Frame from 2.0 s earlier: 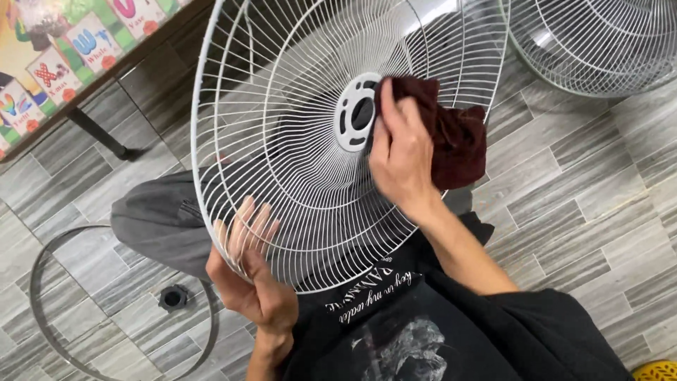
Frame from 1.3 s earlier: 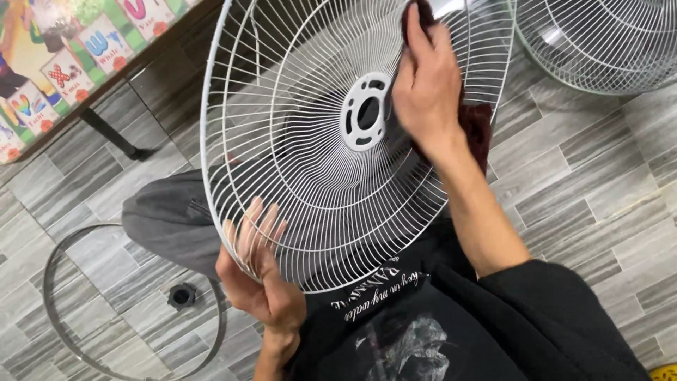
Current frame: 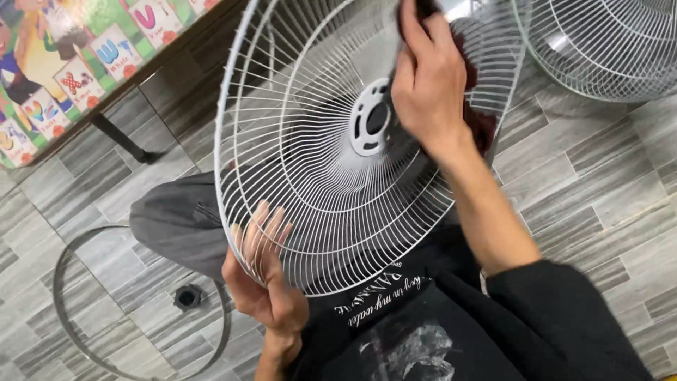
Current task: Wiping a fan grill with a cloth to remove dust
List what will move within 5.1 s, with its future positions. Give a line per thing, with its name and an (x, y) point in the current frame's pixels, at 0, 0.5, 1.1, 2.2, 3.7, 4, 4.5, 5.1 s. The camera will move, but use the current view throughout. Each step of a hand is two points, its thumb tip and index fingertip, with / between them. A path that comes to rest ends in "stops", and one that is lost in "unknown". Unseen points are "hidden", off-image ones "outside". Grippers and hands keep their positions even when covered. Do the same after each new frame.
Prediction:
white wire fan grill: (372, 117) (369, 118) (357, 130) (362, 129) (369, 122) (358, 126) (373, 129) (376, 129)
dark maroon cloth: (461, 85) (457, 77) (430, 106) (437, 89) (452, 77) (434, 99) (441, 90) (437, 77)
left hand: (266, 251)/(238, 228) (263, 251)/(233, 224) (258, 251)/(228, 223) (242, 249)/(215, 217) (250, 251)/(221, 218) (245, 248)/(213, 214) (256, 243)/(226, 208) (264, 238)/(235, 203)
right hand: (404, 60)/(401, 12) (396, 60)/(384, 13) (373, 123)/(364, 84) (377, 105)/(365, 57) (388, 53)/(377, 2) (369, 108)/(360, 68) (375, 94)/(359, 53) (375, 76)/(353, 40)

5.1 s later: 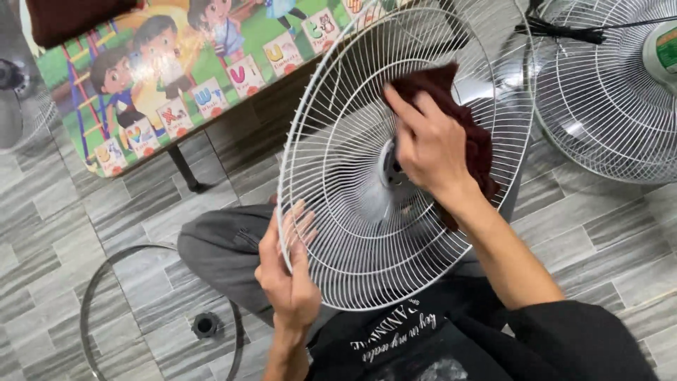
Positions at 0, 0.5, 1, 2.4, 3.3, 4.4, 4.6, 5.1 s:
dark maroon cloth: (453, 127) (447, 135) (447, 142) (438, 123) (436, 129) (442, 139) (438, 133) (441, 138)
left hand: (298, 245)/(280, 211) (298, 244)/(278, 209) (298, 243)/(278, 207) (271, 215)/(266, 180) (278, 207)/(275, 168) (280, 207)/(278, 172) (282, 211)/(279, 172) (285, 212)/(281, 173)
right hand: (402, 123)/(387, 94) (399, 144)/(386, 114) (402, 154)/(386, 131) (391, 132)/(375, 106) (391, 139)/(374, 115) (387, 146)/(369, 125) (378, 137)/(360, 117) (391, 140)/(369, 121)

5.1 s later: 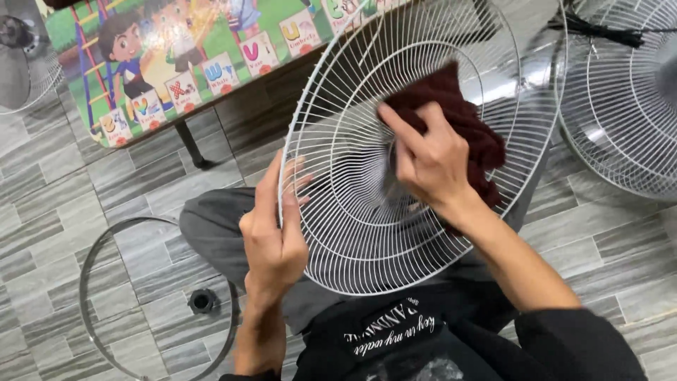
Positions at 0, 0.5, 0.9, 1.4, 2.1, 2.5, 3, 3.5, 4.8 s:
white wire fan grill: (417, 148) (420, 151) (421, 140) (419, 143) (415, 132) (404, 124) (400, 126) (396, 128) (422, 138)
dark maroon cloth: (453, 129) (455, 137) (450, 123) (445, 140) (439, 148) (428, 146) (418, 162) (412, 175) (433, 176)
left hand: (283, 190)/(283, 150) (288, 188)/(286, 148) (289, 184)/(288, 145) (291, 181)/(288, 147) (277, 174)/(279, 139) (267, 171)/(269, 135) (274, 166)/(271, 129) (279, 170)/(266, 136) (276, 179)/(271, 149)
right hand: (401, 127)/(379, 106) (408, 132)/(382, 115) (392, 132)/(370, 113) (393, 144)/(368, 125) (378, 152)/(359, 130) (374, 159)/(353, 137) (359, 164)/(336, 142) (347, 195)/(334, 170) (361, 181)/(339, 154)

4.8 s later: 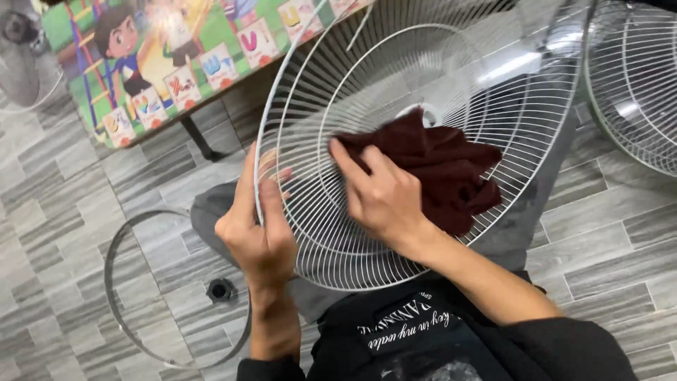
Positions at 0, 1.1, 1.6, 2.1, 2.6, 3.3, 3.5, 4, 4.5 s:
white wire fan grill: (419, 129) (398, 146) (382, 133) (377, 133) (372, 137) (375, 135) (375, 137) (373, 140) (378, 148)
dark maroon cloth: (434, 167) (502, 180) (420, 169) (394, 174) (396, 187) (397, 181) (394, 190) (395, 189) (373, 159)
left hand: (261, 181)/(253, 148) (261, 192)/(245, 176) (270, 189)/(255, 162) (279, 196)/(261, 172) (277, 191)/(262, 161) (285, 195)/(267, 172) (279, 193)/(260, 166) (292, 204)/(272, 182) (312, 224)/(285, 207)
right hand: (357, 175)/(332, 147) (562, 175)/(540, 141) (402, 199)/(401, 189) (334, 198)/(327, 176) (348, 227)/(339, 209) (347, 195)/(343, 176) (339, 223)/(340, 197) (342, 206)/(342, 196) (370, 102)/(366, 94)

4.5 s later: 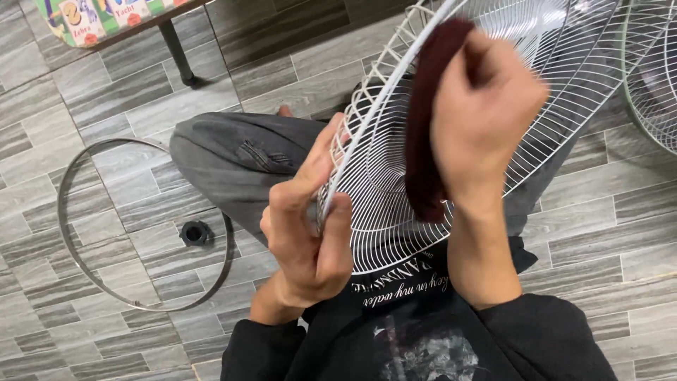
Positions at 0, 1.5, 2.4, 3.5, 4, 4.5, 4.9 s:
white wire fan grill: (468, 106) (456, 96) (506, 110) (494, 114) (503, 106) (495, 97) (477, 102)
dark maroon cloth: (428, 119) (439, 159) (452, 176) (514, 109) (520, 110) (528, 109) (514, 118)
left hand: (354, 192)/(332, 168) (328, 147)/(316, 125) (361, 186)/(348, 165) (341, 191)/(328, 170) (349, 168)/(334, 151) (344, 178)/(336, 156) (328, 173)/(314, 155)
right hand: (443, 43)/(440, 31) (385, 187)/(387, 175) (380, 168)/(384, 163) (600, 3)/outside outside/(554, 10) outside/(594, 12) (558, 54)/(563, 54)

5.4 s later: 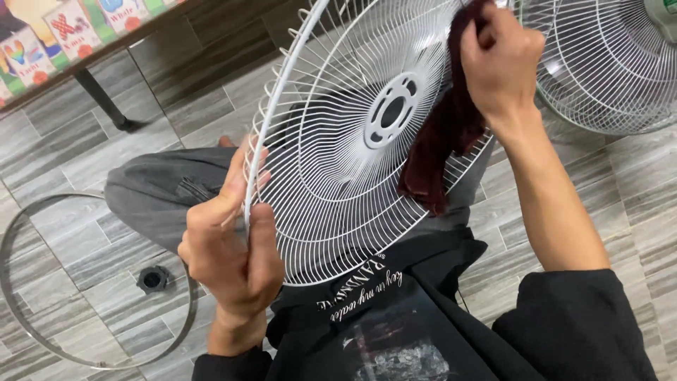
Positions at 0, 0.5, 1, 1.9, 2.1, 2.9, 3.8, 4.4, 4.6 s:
dark maroon cloth: (449, 116) (446, 120) (433, 153) (403, 172) (404, 169) (418, 167) (420, 132) (422, 99) (426, 130)
left hand: (265, 195)/(240, 186) (256, 202)/(232, 196) (250, 214)/(230, 203) (243, 193)/(223, 183) (234, 188)/(212, 168) (249, 180)/(223, 157) (250, 196)/(229, 182) (246, 198)/(225, 191) (245, 198)/(223, 195)
right hand: (473, 22)/(472, 14) (465, 23)/(474, 39) (439, 136)/(440, 136) (333, 201)/(337, 201) (355, 193)/(358, 194) (346, 207)/(346, 193) unknown

